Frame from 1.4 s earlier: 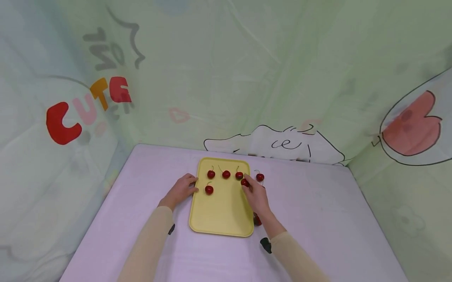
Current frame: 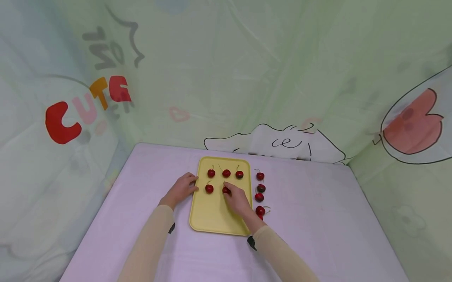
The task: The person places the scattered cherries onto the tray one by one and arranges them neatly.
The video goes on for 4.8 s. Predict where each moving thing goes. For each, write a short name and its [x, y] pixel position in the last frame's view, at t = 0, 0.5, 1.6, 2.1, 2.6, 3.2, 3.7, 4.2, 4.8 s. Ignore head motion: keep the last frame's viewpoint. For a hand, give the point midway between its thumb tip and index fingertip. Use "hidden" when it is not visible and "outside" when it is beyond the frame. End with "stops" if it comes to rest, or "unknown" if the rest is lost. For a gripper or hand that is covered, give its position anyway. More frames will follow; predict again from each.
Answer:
right hand: [234, 188] [234, 188] [256, 185] [276, 193] [277, 197] [277, 188] [274, 185] stops

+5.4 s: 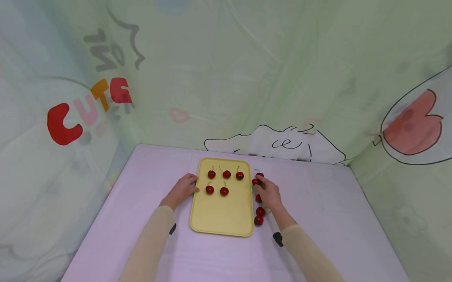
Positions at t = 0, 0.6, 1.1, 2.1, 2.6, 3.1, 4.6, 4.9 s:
red cherry with dark patch: [256, 183] [243, 186] [240, 191] stops
right hand: [266, 180] [253, 184] [249, 189] [255, 185] [272, 176] [278, 173] [270, 173] [270, 173]

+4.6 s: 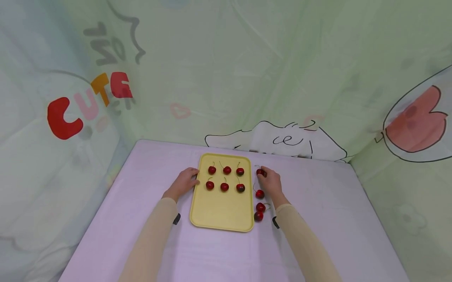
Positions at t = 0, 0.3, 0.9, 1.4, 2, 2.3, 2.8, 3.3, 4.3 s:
red cherry: [260, 172] [260, 171] [246, 169] [219, 188] [210, 201] stops
right hand: [271, 170] [270, 169] [255, 169] [229, 187] [219, 200] [217, 200] [217, 199] [223, 200] [275, 195]

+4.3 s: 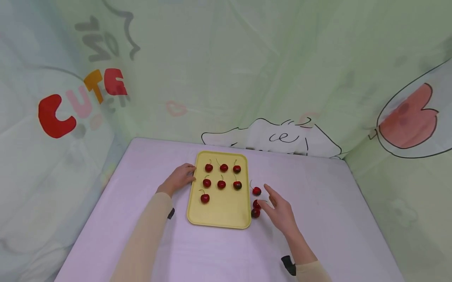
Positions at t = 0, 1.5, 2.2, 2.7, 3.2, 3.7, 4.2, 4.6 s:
red cherry: [256, 191] [256, 191] [257, 190] [256, 190] [251, 186] [231, 191] [221, 198] [222, 198]
right hand: [271, 192] [276, 201] [268, 188] [267, 189] [262, 185] [241, 191] [231, 197] [232, 197]

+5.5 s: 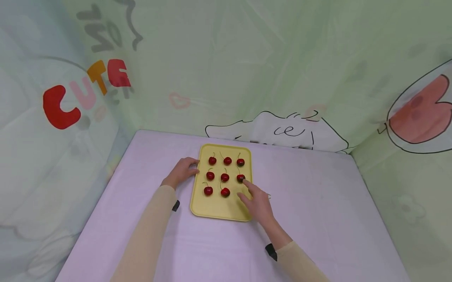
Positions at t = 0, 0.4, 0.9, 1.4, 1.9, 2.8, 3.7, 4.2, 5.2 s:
red cherry: [260, 198] [260, 198] [260, 198] [260, 198] [261, 195] [261, 193] [241, 190] [240, 194] [240, 195]
right hand: [252, 187] [277, 185] [277, 194] [273, 195] [269, 191] [268, 188] [249, 188] [246, 191] [247, 192]

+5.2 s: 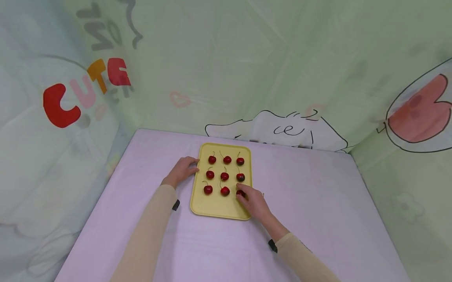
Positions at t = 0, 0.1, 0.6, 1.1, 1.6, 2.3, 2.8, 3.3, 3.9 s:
red cherry with dark patch: [258, 205] [258, 205] [258, 205] [258, 205] [258, 205] [260, 204] [260, 200] [246, 193] [212, 204]
right hand: [247, 191] [247, 191] [257, 188] [275, 192] [273, 197] [269, 200] [268, 196] [253, 190] [219, 201]

